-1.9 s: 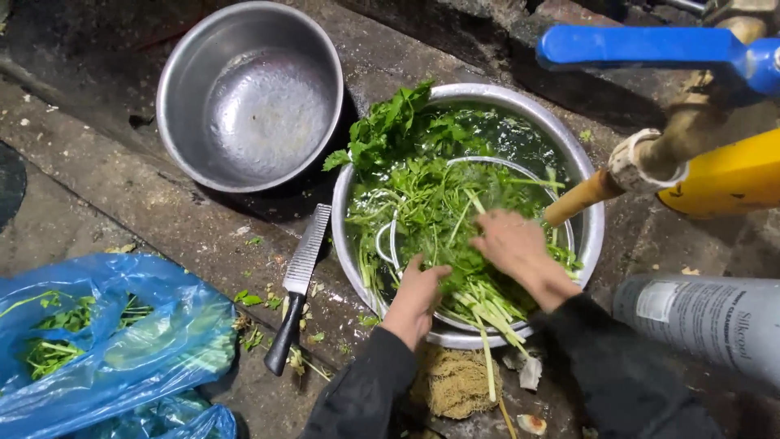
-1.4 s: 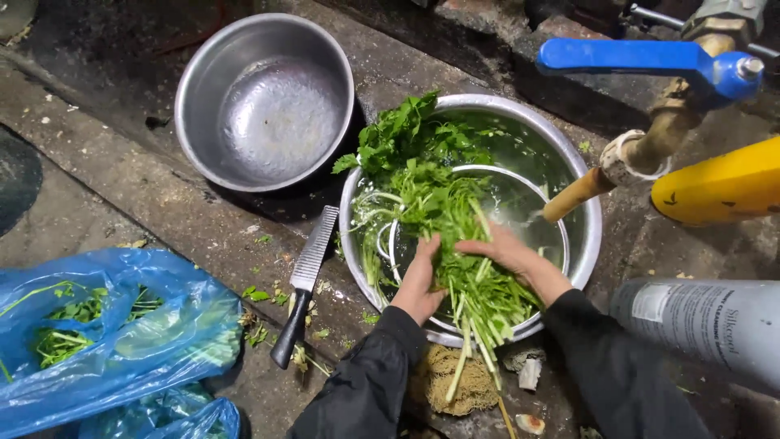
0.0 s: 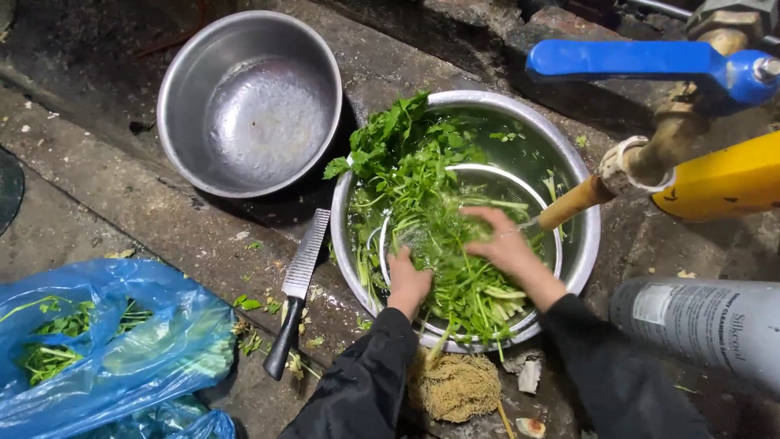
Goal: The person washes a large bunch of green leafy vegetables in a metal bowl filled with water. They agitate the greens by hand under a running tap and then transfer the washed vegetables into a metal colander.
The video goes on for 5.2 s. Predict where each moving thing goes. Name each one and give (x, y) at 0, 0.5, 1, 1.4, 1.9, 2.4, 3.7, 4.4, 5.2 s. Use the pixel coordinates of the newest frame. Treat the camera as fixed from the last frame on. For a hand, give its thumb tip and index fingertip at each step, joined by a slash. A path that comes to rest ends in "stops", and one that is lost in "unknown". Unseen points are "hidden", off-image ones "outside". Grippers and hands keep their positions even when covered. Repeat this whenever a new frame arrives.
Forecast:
bunch of fine-leaved herbs with pale stems: (457, 254) (455, 241) (455, 246) (465, 249) (466, 249) (463, 240) (461, 247) (457, 242) (472, 243)
left hand: (431, 276)/(411, 251) (430, 281)/(410, 250) (435, 293)/(419, 256) (426, 285)/(412, 260) (442, 266)/(402, 261) (426, 254)/(389, 238) (411, 310)/(417, 316) (437, 312)/(445, 306) (404, 285)/(387, 269)
right hand: (469, 253)/(464, 212) (443, 283)/(428, 258) (434, 193)/(458, 167) (440, 262)/(430, 256) (496, 240)/(504, 205) (493, 228)/(509, 184) (422, 222)/(424, 182) (462, 278)/(460, 241) (425, 271)/(410, 234)

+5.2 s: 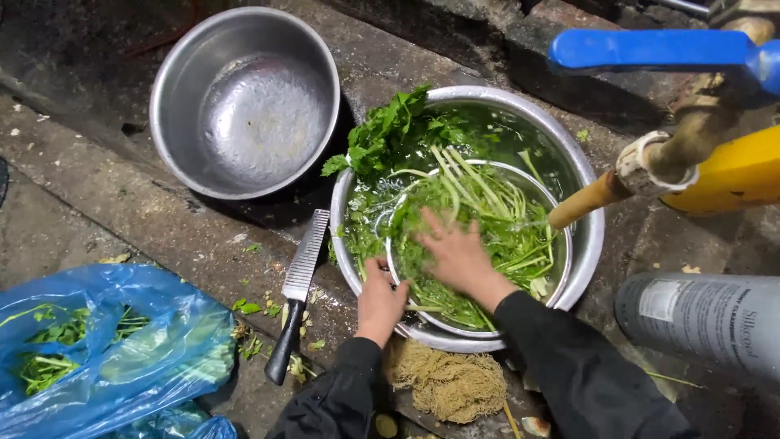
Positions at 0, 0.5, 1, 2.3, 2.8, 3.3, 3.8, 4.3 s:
left hand: (407, 282)/(389, 266) (409, 282)/(396, 272) (416, 288)/(402, 281) (417, 289)/(402, 284) stops
right hand: (427, 267)/(412, 229) (453, 270)/(453, 237) (477, 265)/(459, 221) (461, 284)/(452, 249) (427, 258)/(416, 217) (446, 283)/(452, 236) (456, 270)/(445, 240) (452, 256)/(462, 237)

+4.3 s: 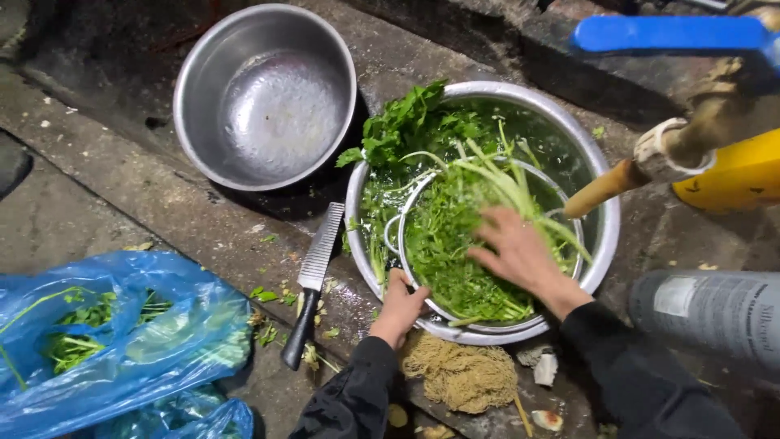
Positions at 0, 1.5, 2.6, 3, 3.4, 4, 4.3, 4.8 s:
small metal mesh strainer: (490, 246) (225, 290) (160, 321) stops
bunch of fine-leaved herbs with pale stems: (481, 238) (238, 272) (157, 303) stops
large perforated steel colander: hidden outside outside outside outside (244, 182) (154, 53) (274, 145)
left hand: (423, 292)/(409, 284) (176, 366)/(175, 348) outside outside outside (143, 247)/(154, 221) (124, 200)/(114, 186) (272, 235)/(259, 241)
right hand: (460, 254)/(470, 236) (551, 327)/(540, 280) (322, 399)/(301, 374) outside outside/(8, 339) (303, 314)/(345, 234) (420, 264)/(432, 242) (505, 245)/(505, 235)

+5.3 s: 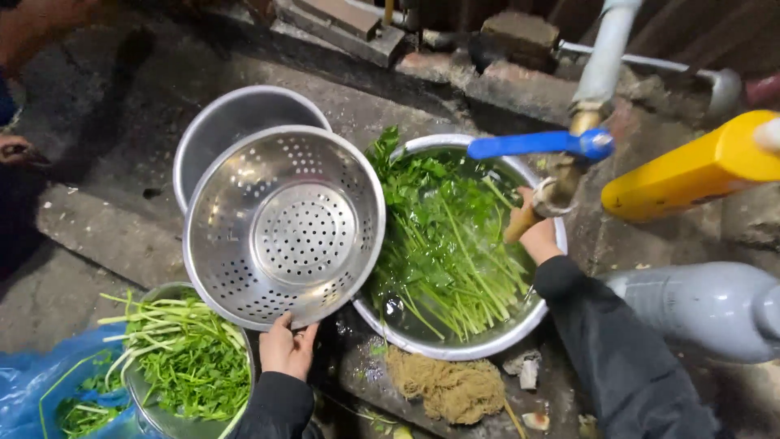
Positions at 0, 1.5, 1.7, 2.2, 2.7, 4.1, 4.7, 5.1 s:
bunch of long leafy celery stalks: (448, 244) (449, 231) (447, 227) (445, 232) (445, 228) (446, 232) (448, 228) (452, 228)
left hand: (299, 317)/(279, 314) (458, 275)/(411, 287) (461, 282)/(419, 278) (446, 284)/(417, 289) (428, 272)/(410, 292) (448, 280)/(431, 289) (418, 282)/(425, 294) (412, 279)/(414, 290)
right hand: (515, 208)/(518, 189) (484, 259)/(504, 239) (454, 272)/(491, 265) (461, 279)/(481, 265) (484, 269)/(488, 264) (453, 288)/(460, 288) (473, 285)/(495, 247) (445, 294)/(454, 291)

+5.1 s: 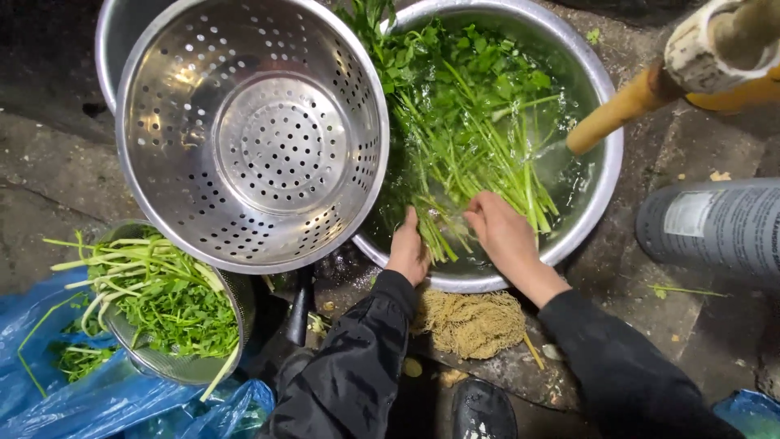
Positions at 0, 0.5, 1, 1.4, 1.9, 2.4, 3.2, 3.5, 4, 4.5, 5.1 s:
left hand: (416, 205)/(418, 216) (435, 212)/(436, 213) (445, 217)/(434, 216) (447, 201)/(442, 203) (453, 212)/(443, 206) (459, 202)/(443, 194) (457, 197)/(437, 194) (462, 197)/(440, 195) (472, 209)/(432, 213) (457, 206)/(445, 202) (447, 202)/(434, 200)
right hand: (456, 221)/(467, 216) (458, 235)/(454, 229) (478, 242)/(481, 223) (479, 227)/(465, 222) (464, 264)/(471, 245) (469, 198)/(467, 212) (471, 230)/(468, 216) (475, 241)/(462, 220) (485, 213)/(513, 177) (479, 212)/(502, 189) (505, 177)/(533, 177)

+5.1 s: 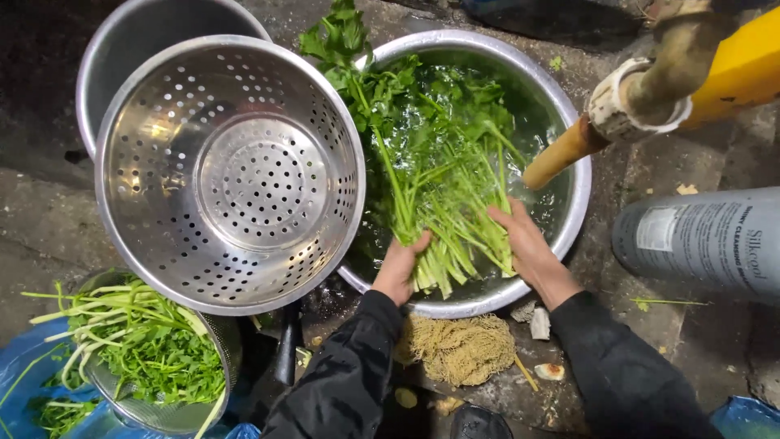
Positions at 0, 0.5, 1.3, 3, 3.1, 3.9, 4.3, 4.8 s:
bunch of long leafy celery stalks: (439, 168) (442, 175) (453, 187) (438, 188) (447, 190) (425, 187) stops
left hand: (428, 231)/(416, 228) (438, 251)/(389, 248) (431, 237)/(419, 217) (420, 233)/(389, 245) (448, 218)/(417, 223) (425, 220)/(406, 221) (429, 225)/(411, 234) (403, 229)/(388, 251)
right hand: (480, 205)/(508, 201) (479, 210)/(511, 172) (421, 190)/(411, 167) (437, 236)/(443, 223) (446, 192)/(508, 177) (421, 159)/(420, 127) (456, 192)/(472, 161) (473, 199)/(509, 159)

